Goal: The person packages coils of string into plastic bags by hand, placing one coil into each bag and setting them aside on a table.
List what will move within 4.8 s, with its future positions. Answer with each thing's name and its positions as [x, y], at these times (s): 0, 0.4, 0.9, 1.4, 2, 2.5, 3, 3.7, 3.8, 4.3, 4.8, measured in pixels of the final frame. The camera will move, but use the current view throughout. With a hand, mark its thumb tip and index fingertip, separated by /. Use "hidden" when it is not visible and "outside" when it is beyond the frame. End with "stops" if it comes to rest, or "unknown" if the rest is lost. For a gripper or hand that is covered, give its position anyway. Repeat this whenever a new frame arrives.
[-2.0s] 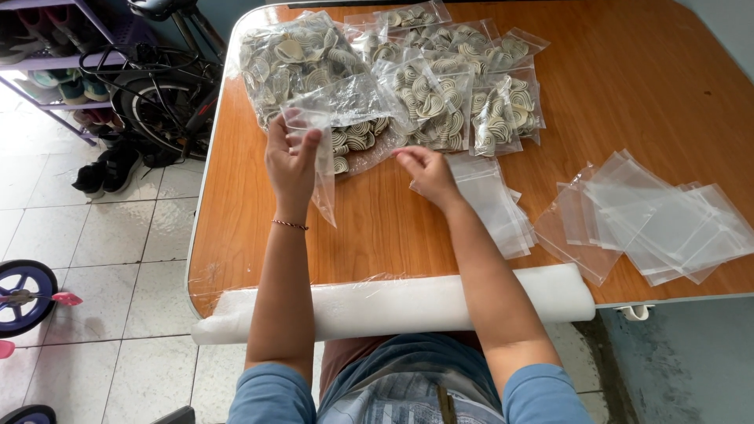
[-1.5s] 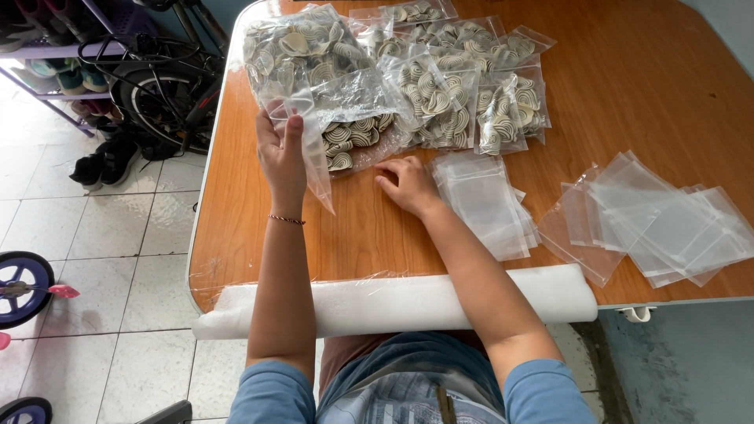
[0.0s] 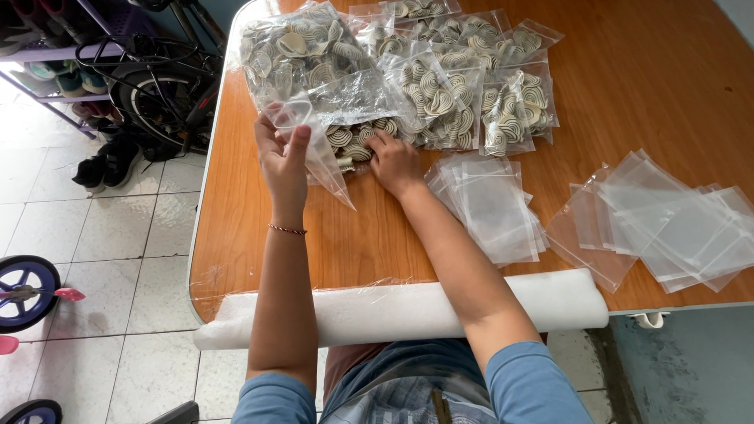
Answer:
small clear zip bag: [313, 148] [338, 152] [369, 147] [371, 147] [346, 141] [363, 132] [359, 141] [368, 169] [367, 169] [367, 169] [378, 174]
striped spiral coil: hidden [369, 143] [430, 107] [384, 151] [354, 170] [368, 174] [370, 176] [359, 195] [359, 196] [347, 198] [363, 203]
left hand: [307, 126]/[281, 110] [372, 154]/[318, 107] [415, 169]/[364, 115] [414, 165]/[357, 112] [351, 131]/[302, 105] [366, 148]/[361, 134] [357, 142]/[360, 135] [354, 149]/[366, 142] [353, 150]/[366, 143] [350, 161]/[367, 150] [381, 164]/[376, 143]
right hand: [375, 155]/[366, 145] [373, 145]/[372, 140] [442, 99]/[444, 89] [416, 114]/[412, 117] [372, 150]/[368, 145] [377, 139]/[373, 129] [380, 134]/[377, 130] [385, 128]/[389, 101] [384, 128]/[389, 104] [382, 134]/[390, 133] [396, 125]/[405, 147]

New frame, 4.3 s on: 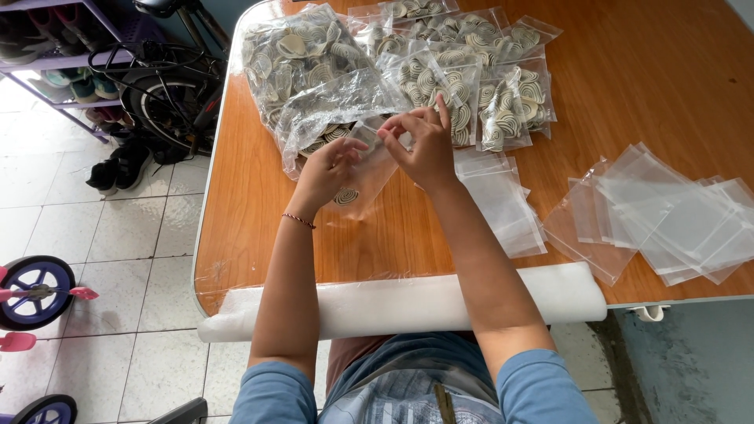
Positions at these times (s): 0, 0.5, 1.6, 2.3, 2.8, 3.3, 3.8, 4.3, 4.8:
small clear zip bag: [364, 167] [375, 172] [368, 181] [358, 177] [349, 170] [300, 152] [302, 152] [312, 153] [336, 148]
striped spiral coil: [345, 196] [361, 201] hidden [325, 196] [335, 207] [311, 179] [313, 179] [320, 182] [312, 172]
striped spiral coil: hidden hidden hidden hidden hidden hidden hidden [385, 147] [400, 111]
left hand: [347, 160]/[364, 148] [378, 162]/[372, 142] [411, 196]/[379, 127] [400, 189]/[371, 121] [383, 164]/[344, 117] [295, 115]/[267, 101] [307, 117]/[269, 98] [326, 124]/[280, 98] [379, 153]/[317, 98]
right hand: [378, 132]/[386, 131] [391, 123]/[401, 145] [392, 148]/[385, 151] [385, 148]/[373, 142] [416, 111]/[394, 118] [400, 145]/[392, 128] [383, 165]/[376, 150] [383, 155]/[384, 150] [416, 113]/[414, 106]

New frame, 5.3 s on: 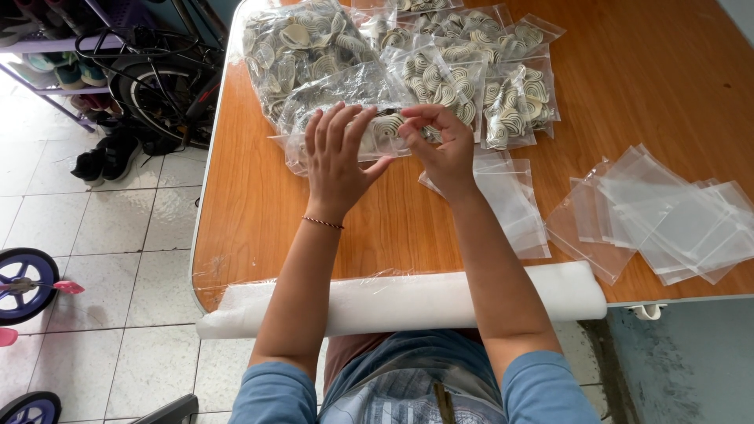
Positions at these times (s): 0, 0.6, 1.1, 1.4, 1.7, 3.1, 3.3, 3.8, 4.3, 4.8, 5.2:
small clear zip bag: [342, 144] [345, 148] [374, 168] [361, 157] [372, 112] [275, 97] [277, 95] [284, 97] [302, 102] [308, 103] [312, 105]
striped spiral coil: [303, 157] [310, 159] [371, 206] [379, 181] [380, 152] [307, 138] [309, 140] [307, 145] [320, 146] [325, 149] [327, 151]
striped spiral coil: [390, 126] [391, 142] [373, 194] [374, 177] [393, 150] [314, 140] [316, 142] [314, 147] hidden hidden hidden
left hand: [396, 157]/[370, 108] [391, 158]/[390, 108] [405, 152]/[348, 107] [353, 120]/[299, 113] [371, 141]/[376, 117] [294, 130]/[283, 104] [294, 131]/[283, 105] [293, 135]/[287, 106] [309, 137]/[308, 111] [313, 139]/[313, 112] [317, 139]/[318, 113]
right hand: [400, 129]/[405, 114] [405, 141]/[404, 134] [415, 128]/[396, 121] [383, 171]/[381, 168] [410, 121]/[406, 121] [381, 157]/[376, 142] [376, 160]/[364, 143] [369, 153]/[362, 137] [369, 146]/[363, 143] [366, 154]/[366, 134] [364, 149]/[366, 138]

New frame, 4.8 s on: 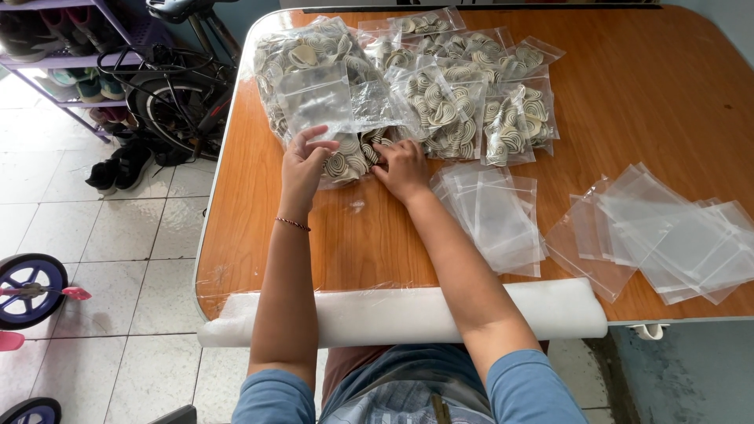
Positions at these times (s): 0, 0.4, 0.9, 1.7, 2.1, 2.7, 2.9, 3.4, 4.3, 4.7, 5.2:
small clear zip bag: [322, 120] [326, 122] [328, 123] [326, 123] [350, 142] [360, 160] [359, 159] [360, 158] [360, 167] stops
striped spiral coil: [337, 164] [339, 166] [341, 167] [337, 166] [345, 177] [346, 186] [346, 185] [344, 185] [339, 192] stops
curled striped spiral coil: hidden hidden [380, 146] [427, 118] [442, 109] [412, 119] [412, 121] [405, 128] [405, 127] [401, 129] [408, 123]
left hand: [326, 154]/[327, 129] [329, 155]/[331, 129] [332, 156]/[334, 132] [329, 155]/[331, 131] [343, 168]/[351, 145] [349, 178]/[359, 161] [348, 177]/[358, 161] [348, 174]/[358, 159] [354, 171]/[354, 165] stops
right hand: [376, 169]/[375, 150] [374, 164]/[375, 153] [376, 154]/[377, 142] [431, 123]/[429, 106] [446, 114]/[449, 104] [409, 126]/[414, 107] [409, 129]/[413, 112] [405, 138]/[407, 119] [402, 137]/[402, 119] [399, 137]/[399, 119] [408, 133]/[408, 114]

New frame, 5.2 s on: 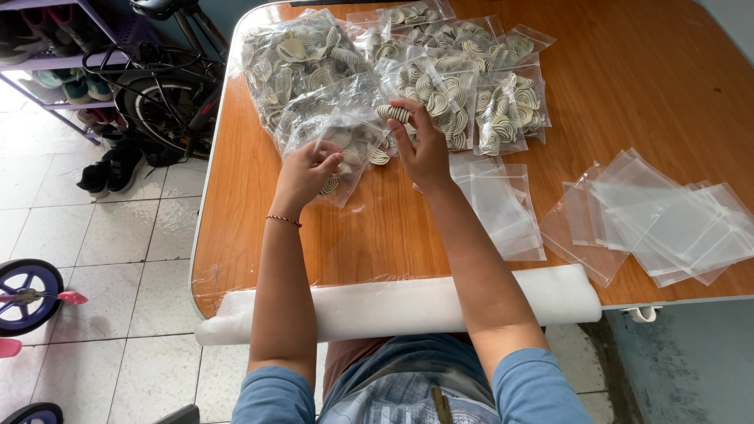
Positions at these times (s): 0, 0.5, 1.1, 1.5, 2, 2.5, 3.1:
curled striped spiral coil: [394, 113] [392, 116] [396, 116] [391, 116] [380, 131] [381, 133] [380, 143]
left hand: [342, 160]/[343, 154] [347, 167]/[349, 159] [347, 167]/[350, 158] [347, 163]/[350, 156] [353, 170]/[353, 162] stops
right hand: [393, 123]/[393, 104] [393, 124]/[388, 105] [407, 119]/[401, 87] [399, 122]/[388, 103] [388, 130]/[383, 114] [383, 131]/[381, 113] [384, 135]/[388, 127]

